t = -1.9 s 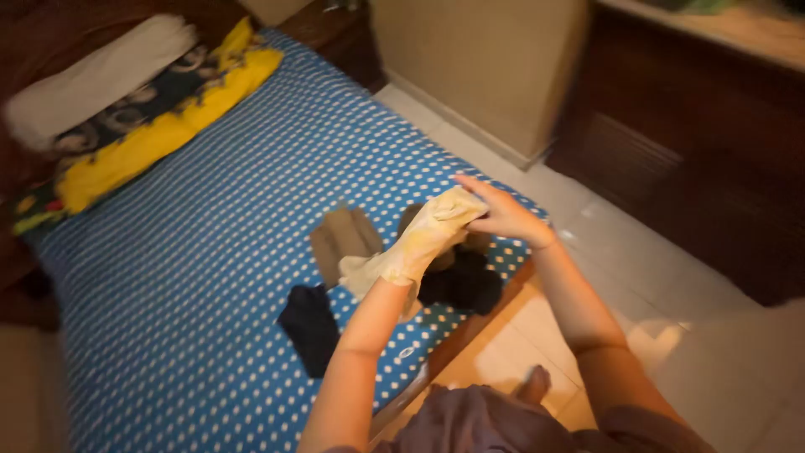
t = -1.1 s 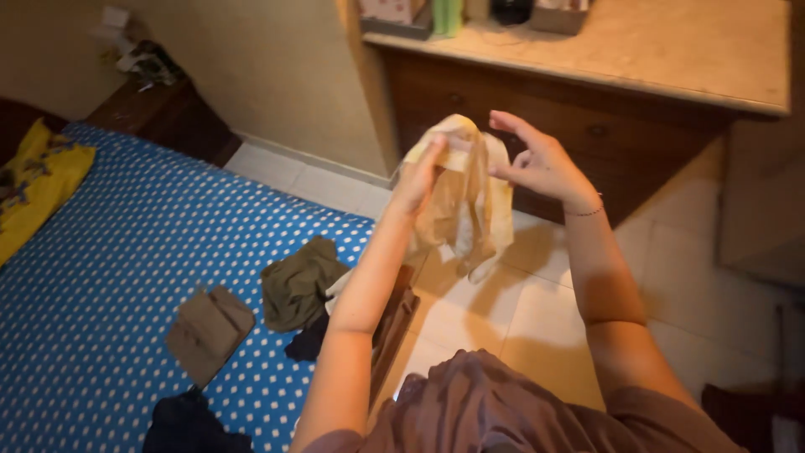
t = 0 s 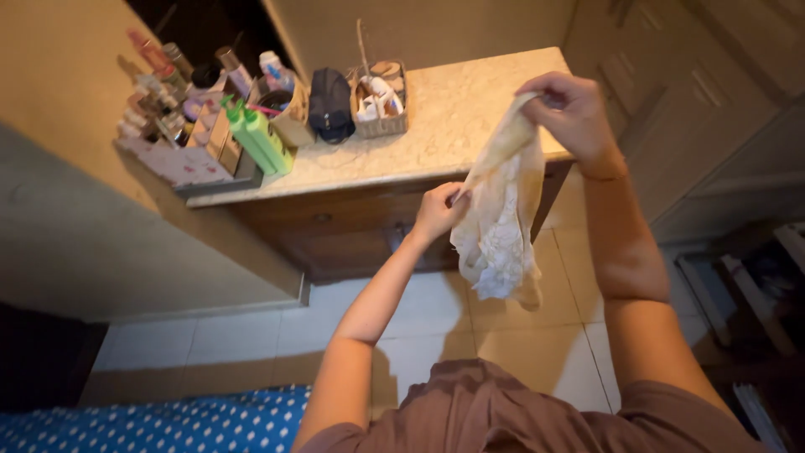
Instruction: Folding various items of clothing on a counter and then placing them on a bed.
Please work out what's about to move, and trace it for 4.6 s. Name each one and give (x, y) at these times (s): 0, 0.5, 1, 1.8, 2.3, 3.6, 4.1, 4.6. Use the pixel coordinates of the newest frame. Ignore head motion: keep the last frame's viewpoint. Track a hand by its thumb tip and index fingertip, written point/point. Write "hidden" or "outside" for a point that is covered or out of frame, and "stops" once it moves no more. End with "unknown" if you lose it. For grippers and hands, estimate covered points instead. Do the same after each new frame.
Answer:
pale yellow patterned shirt: (501, 208) (603, 128) (670, 25) (520, 110) (520, 97) (512, 91) (505, 112) (500, 114)
left hand: (469, 194)/(470, 188) (562, 159)/(563, 161) (628, 39)/(634, 53) (428, 172)/(437, 175) (431, 165)/(440, 162) (479, 141)/(477, 138) (464, 123)/(457, 130) (446, 70)/(445, 57)
right hand: (524, 103)/(520, 95) (687, 15)/(683, 17) outside (520, 78)/(514, 78) (507, 165)/(514, 145) (591, 125)/(585, 118) (621, 89)/(620, 97) (532, 57)/(528, 49)

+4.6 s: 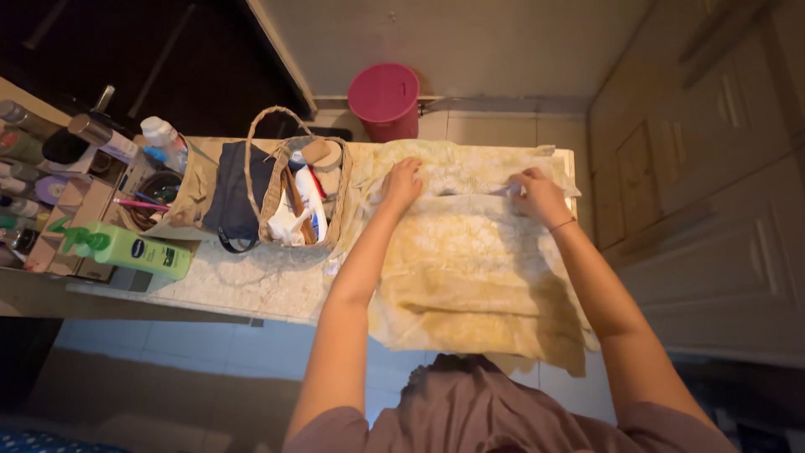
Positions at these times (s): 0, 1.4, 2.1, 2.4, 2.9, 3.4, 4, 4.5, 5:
pale yellow patterned shirt: (468, 245) (475, 242) (501, 237) (515, 250) (511, 244) (510, 243) (503, 239) (500, 239) (497, 241)
left hand: (417, 180)/(420, 165) (429, 236)/(429, 235) (436, 233)/(430, 240) (455, 237)/(444, 240) (457, 248)/(455, 246) (449, 237)/(447, 236) (444, 235)/(440, 232) (438, 234)/(436, 232) (452, 240)/(452, 235)
right hand: (513, 194)/(511, 183) (545, 231)/(542, 230) (478, 261)/(473, 254) (452, 277)/(450, 267) (473, 274)/(471, 263) (455, 277)/(452, 266) (460, 262)/(456, 258) (466, 264)/(462, 257) (462, 275)/(453, 266)

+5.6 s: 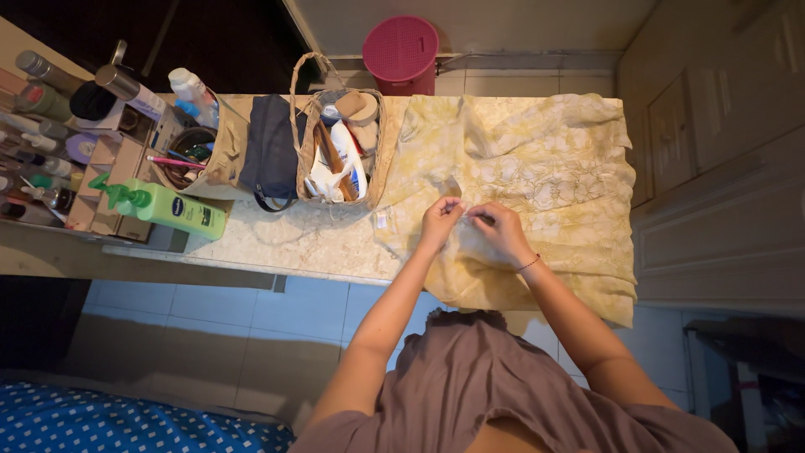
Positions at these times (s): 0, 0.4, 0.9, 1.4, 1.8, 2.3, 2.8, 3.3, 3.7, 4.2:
pale yellow patterned shirt: (516, 198) (517, 197) (520, 197) (522, 195) (525, 204) (525, 200) (523, 206) (497, 195) (499, 196) (489, 201)
left hand: (463, 205)/(462, 201) (463, 211)/(464, 201) (464, 217)/(466, 204) (464, 216)/(469, 203) (465, 220)/(468, 208) (464, 217)/(466, 208) (467, 220)/(464, 218) (387, 216)/(388, 215) (401, 201)/(395, 195) (539, 194)/(543, 181)
right hand: (472, 218)/(471, 213) (476, 218)/(477, 204) (470, 219)/(475, 198) (472, 220)/(479, 194) (475, 221)/(481, 197) (471, 219)/(475, 202) (466, 226)/(467, 213) (520, 214)/(520, 211) (543, 214)/(541, 206) (551, 204)/(555, 198)

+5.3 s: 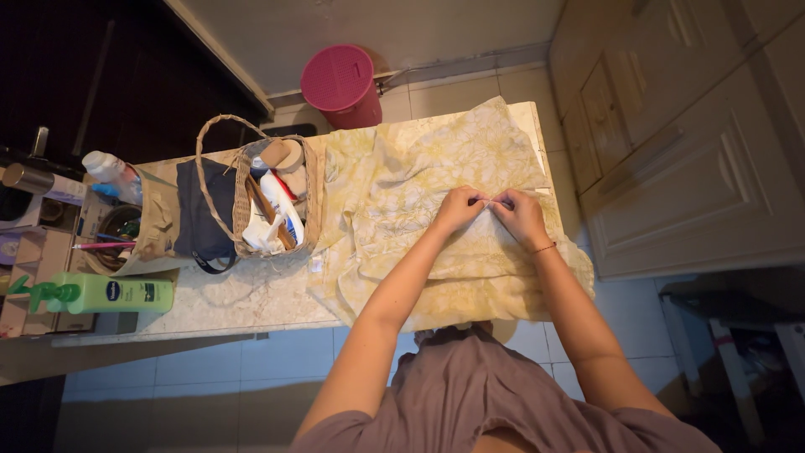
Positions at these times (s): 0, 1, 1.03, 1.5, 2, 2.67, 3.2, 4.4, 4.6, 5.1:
pale yellow patterned shirt: (438, 216) (437, 218) (437, 219) (432, 234) (418, 234) (414, 217) (397, 210) (406, 201) (405, 193) (401, 189)
left hand: (484, 202)/(486, 198) (482, 206)/(483, 202) (482, 207)/(483, 202) (444, 211)/(446, 200) (307, 287)/(272, 288) (335, 192)/(329, 179) (313, 176)/(299, 158) (368, 291)/(378, 266) (365, 281)/(372, 258) (334, 232)/(336, 228)
right hand: (490, 203)/(497, 201) (488, 206)/(494, 203) (488, 206)/(494, 204) (484, 209)/(492, 207) (507, 224)/(518, 208) (460, 168)/(464, 152) (427, 153)/(436, 127) (475, 285)/(474, 282) (487, 258)/(485, 259) (425, 171)/(419, 148)

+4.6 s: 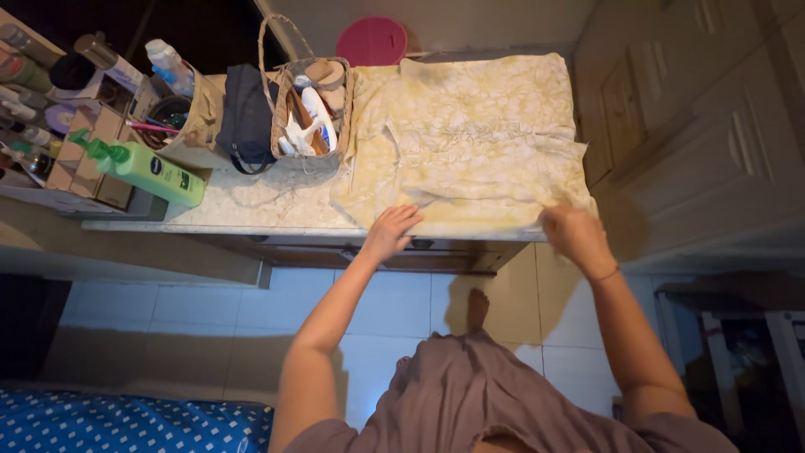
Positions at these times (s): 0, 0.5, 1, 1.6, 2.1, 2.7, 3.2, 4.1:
pale yellow patterned shirt: (465, 148) (460, 145) (461, 161) (455, 175) (454, 168) (467, 143) (460, 168) (452, 175)
left hand: (411, 238)/(422, 215) (382, 187)/(383, 184) (351, 220)/(350, 225) (437, 177)/(441, 155) (405, 122)/(411, 116) (440, 42)/(450, 32) (415, 221)/(403, 194) (328, 237)/(319, 235)
right hand: (547, 219)/(545, 221) (492, 125)/(490, 100) (512, 226)/(510, 226) (505, 254)/(506, 240) (536, 251)/(531, 244) (521, 154)/(519, 144) (488, 151)/(481, 152) (501, 217)/(518, 177)

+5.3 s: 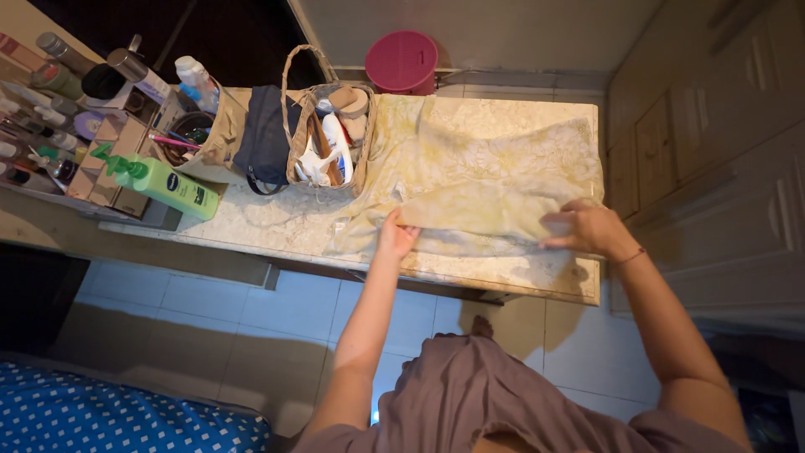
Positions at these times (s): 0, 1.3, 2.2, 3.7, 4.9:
pale yellow patterned shirt: (475, 182) (474, 152) (478, 136) (471, 138) (476, 148)
left hand: (397, 207)/(408, 203) (450, 169)/(448, 159) (405, 70)/(400, 57) (357, 83)/(369, 75) (395, 153)/(402, 146)
right hand: (542, 248)/(543, 220) (550, 217)/(547, 174) (569, 97)/(563, 76) (576, 128)/(570, 117) (456, 90)/(447, 92)

